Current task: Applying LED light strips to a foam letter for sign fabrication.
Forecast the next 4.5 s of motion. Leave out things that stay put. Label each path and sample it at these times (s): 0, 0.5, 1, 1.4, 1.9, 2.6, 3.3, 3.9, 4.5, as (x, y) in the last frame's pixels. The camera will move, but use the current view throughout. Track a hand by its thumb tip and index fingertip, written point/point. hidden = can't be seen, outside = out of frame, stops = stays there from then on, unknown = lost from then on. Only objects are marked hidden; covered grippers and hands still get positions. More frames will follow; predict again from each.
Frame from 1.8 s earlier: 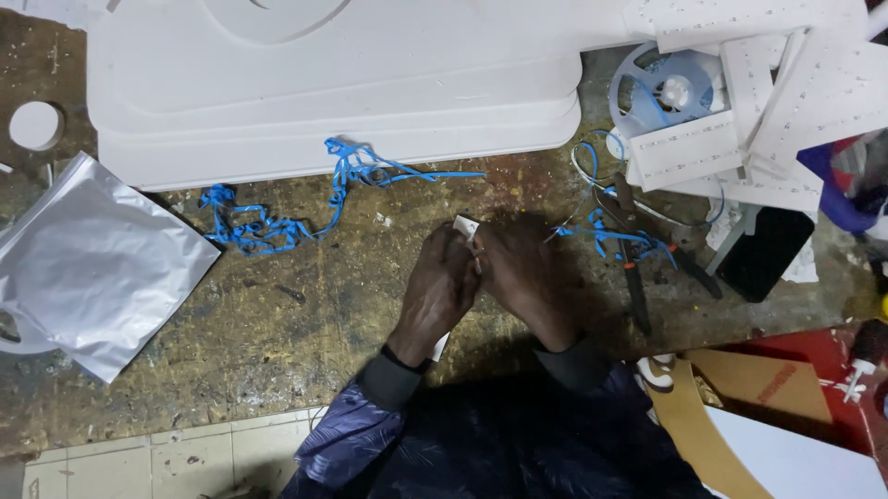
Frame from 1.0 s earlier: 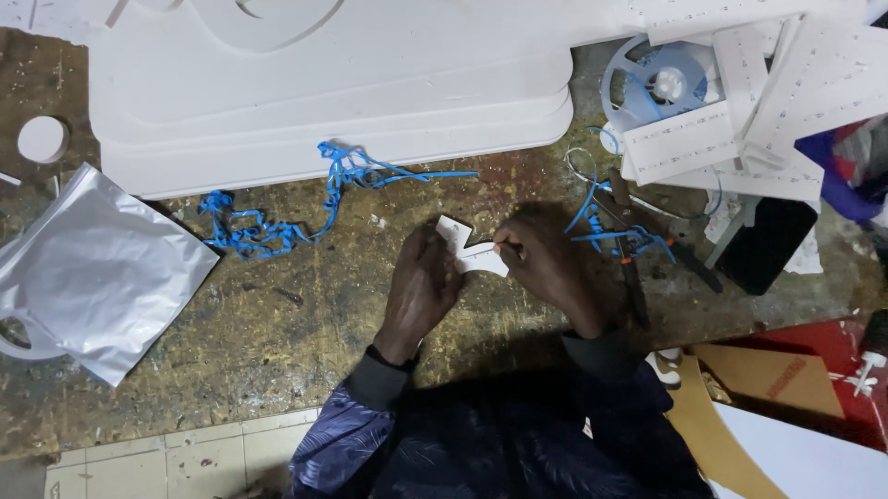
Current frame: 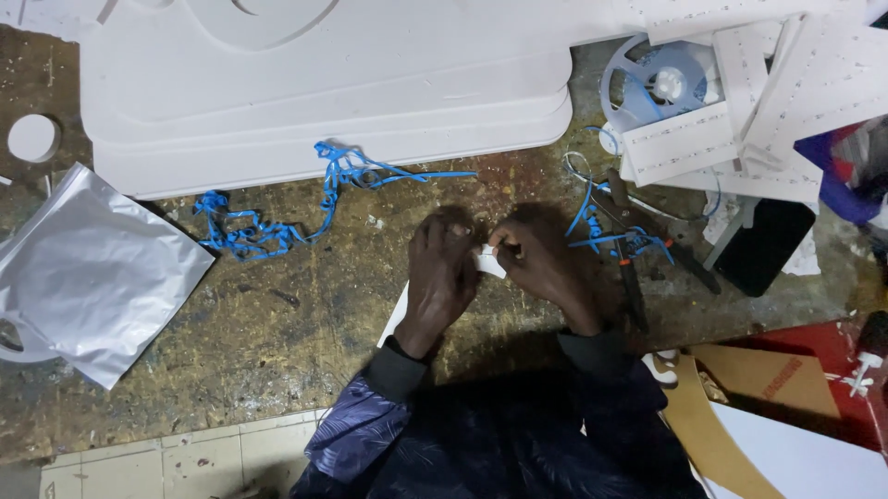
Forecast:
white foam letter r with LED strips: (427, 276) (428, 279) (432, 275) (433, 284) (446, 273) (418, 272) stops
snips with black and orange handles: (634, 243) (634, 243) (634, 243) (634, 243) (634, 243) (631, 237) (562, 235) (533, 267) (521, 266)
white LED strip with blue backing: (583, 184) (582, 189) (590, 187) (596, 188) (601, 188) (569, 148) (540, 136) (542, 139) (540, 145)
left hand: (474, 262)/(479, 250) (478, 276)/(480, 265) (497, 286)/(502, 261) (508, 272)/(503, 249) (504, 254)/(502, 240) (473, 233)/(461, 220) (468, 232)/(465, 215) (470, 234)/(464, 224) (467, 232)/(464, 225)
right hand: (498, 250)/(492, 246) (499, 258)/(499, 246) (516, 268)/(516, 248) (509, 254)/(503, 250) (597, 273)/(658, 216) (625, 273)/(655, 235) (569, 299)/(566, 240) (556, 303)/(557, 308) (539, 301)/(540, 294)

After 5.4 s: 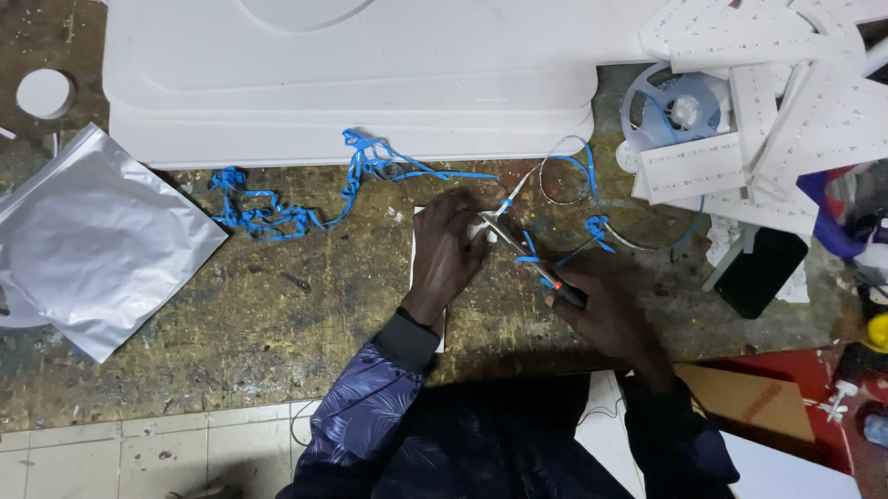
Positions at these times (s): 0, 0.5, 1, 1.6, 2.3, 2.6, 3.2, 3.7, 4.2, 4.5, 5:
snips with black and orange handles: (537, 265) (537, 266) (538, 262) (540, 260) (540, 261) (538, 263) (537, 264) (537, 265) (537, 264) (581, 248) (579, 250)
right hand: (554, 298)/(547, 272) (550, 294)/(547, 274) (545, 292)/(537, 258) (562, 296)/(550, 259) (550, 296)/(547, 262) (543, 294)/(540, 262) (541, 297)/(536, 266) (550, 299)/(544, 275) (543, 303)/(541, 268) (577, 285)/(600, 239) (570, 286)/(609, 242)

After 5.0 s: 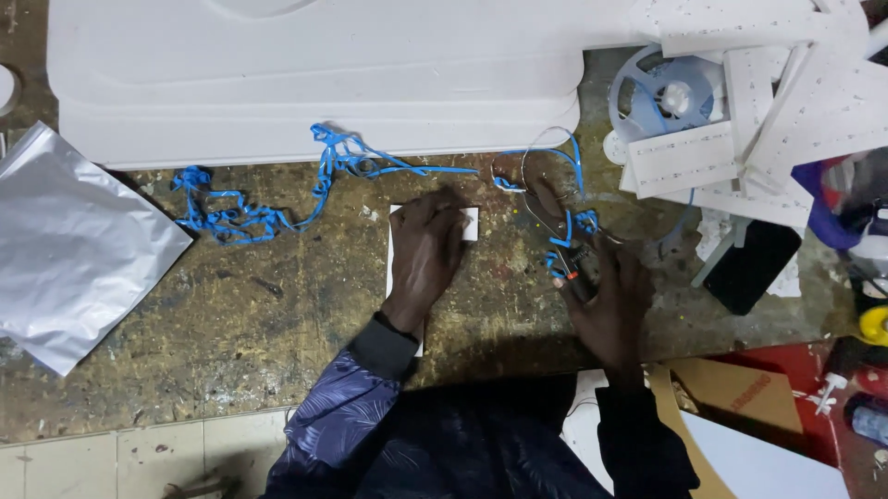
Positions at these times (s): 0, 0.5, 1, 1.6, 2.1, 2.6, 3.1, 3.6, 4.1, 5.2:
white foam letter r with LED strips: (412, 266) (413, 267) (413, 267) (411, 270) (426, 272) (433, 267) (437, 237) (522, 188) (727, 129) (730, 62)
left hand: (470, 223)/(468, 223) (472, 216)/(466, 210) (410, 217)/(400, 206) (422, 237)/(401, 194) (429, 233)/(420, 212) (465, 249)/(425, 196) (465, 207)/(433, 198) (511, 191)/(487, 139) (514, 193)/(503, 154) (376, 154)/(386, 135)
right hand: (557, 284)/(596, 239) (551, 281)/(599, 239) (542, 288)/(595, 245) (446, 267)/(447, 228) (444, 275)/(460, 235) (457, 274)/(487, 233) (491, 271)/(466, 258) (535, 261)/(529, 229) (653, 193)/(671, 170) (397, 205)/(388, 178)

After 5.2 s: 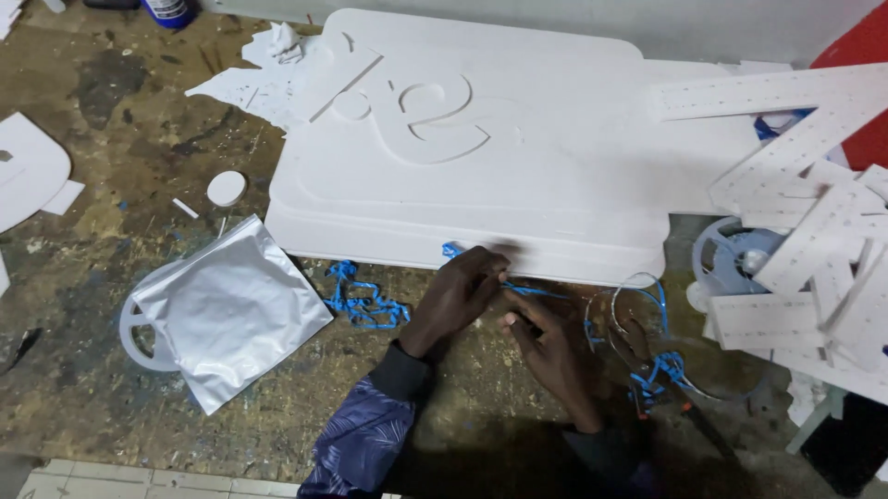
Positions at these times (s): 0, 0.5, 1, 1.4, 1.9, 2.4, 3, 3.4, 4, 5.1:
small white foam disc: (226, 189) (226, 189) (226, 189) (247, 168) (316, 149) (438, 169) hidden hidden (617, 349) (562, 362)
small white foam disc: (352, 105) (352, 105) (352, 105) (352, 105) (359, 141) (450, 160) hidden hidden (617, 339) (567, 357)
plain white foam letter r: (333, 78) (333, 78) (333, 78) (333, 78) (333, 78) (333, 78) (360, 111) (449, 193) (574, 371) (518, 335)
white foam letter a: (433, 115) (433, 115) (433, 115) (433, 115) (433, 115) (433, 115) (456, 145) (535, 226) (532, 239) (532, 239)
left hand: (501, 277)/(511, 264) (418, 264)/(429, 250) (316, 197)/(316, 174) (268, 172)/(238, 157) (313, 153)/(313, 127) (430, 208)/(426, 150) (374, 149)/(354, 135) (440, 251)/(426, 229) (530, 411)/(529, 376) (502, 329)/(521, 319)
right hand: (504, 318)/(499, 294) (426, 293)/(419, 267) (360, 223)/(352, 206) (360, 176)/(361, 170) (354, 156)/(360, 123) (427, 153)/(443, 144) (429, 206)/(414, 162) (508, 308)/(494, 262) (584, 337)/(607, 319) (533, 349)/(542, 326)

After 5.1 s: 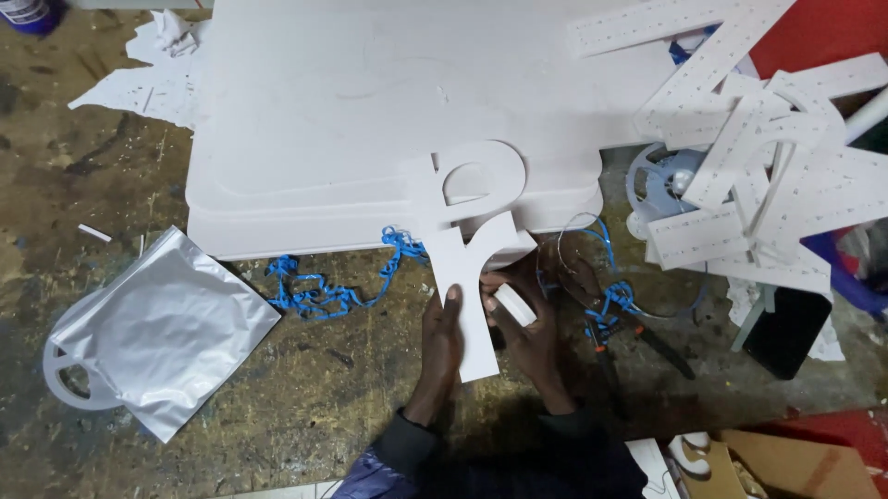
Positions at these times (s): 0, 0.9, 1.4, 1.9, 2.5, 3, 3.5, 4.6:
small white foam disc: (512, 306) (574, 288) (584, 309) (582, 307) (533, 299) (584, 270) (582, 280) (543, 306)
small white foam disc: (518, 301) (582, 278) (592, 303) (589, 300) (538, 292) (591, 264) (597, 273) (549, 298)
plain white foam letter r: (463, 288) (520, 270) (494, 267) (482, 273) (487, 266) (470, 264) (502, 288) (502, 307)
left hand: (450, 287)/(469, 274) (521, 282)/(518, 275) (496, 268)/(494, 266) (488, 271)/(482, 271) (497, 257)/(490, 265) (474, 272)/(464, 235) (477, 265)/(458, 227) (410, 261)/(429, 267)
right hand: (484, 300)/(489, 276) (553, 290)/(547, 268) (562, 310)/(548, 290) (556, 309)/(550, 285) (519, 298)/(507, 274) (558, 262)/(563, 245) (564, 263)/(568, 256) (512, 312)/(528, 288)

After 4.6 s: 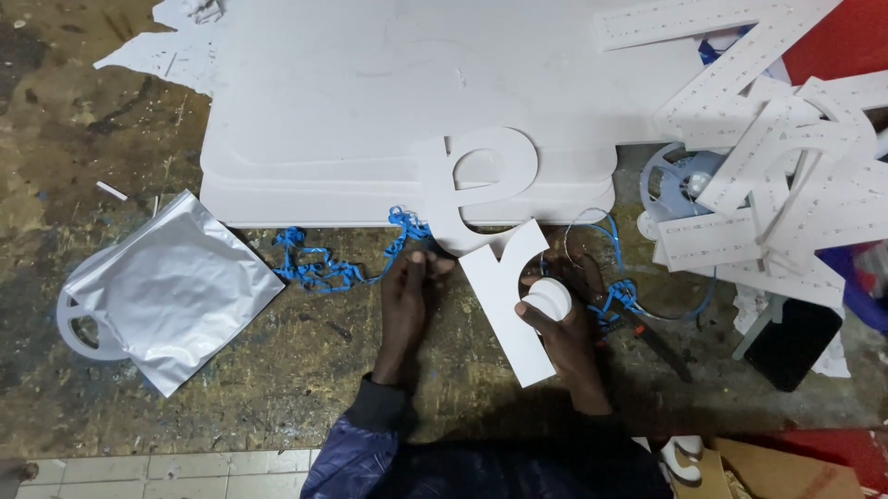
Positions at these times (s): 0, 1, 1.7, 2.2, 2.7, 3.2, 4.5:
small white foam disc: (545, 304) (551, 320) (558, 232) (545, 228) stops
small white foam disc: (552, 295) (559, 316) (560, 224) (547, 222) stops
plain white foam letter r: (504, 301) (486, 332) stops
white foam letter a: (480, 187) (480, 187) (477, 181) (465, 178) (497, 253) (502, 229) (483, 224)
left hand: (416, 246)/(434, 254) (508, 313)/(492, 274) (508, 253)/(502, 203) (381, 198)/(410, 180) (440, 195)/(449, 180) (512, 220)/(520, 201) (487, 207)/(480, 185)
right hand: (513, 306)/(532, 284) (530, 317)/(538, 296) (577, 234)/(580, 226) (559, 233)/(564, 210) (534, 284)/(535, 260) (528, 280)/(516, 255) (497, 283)/(543, 237)

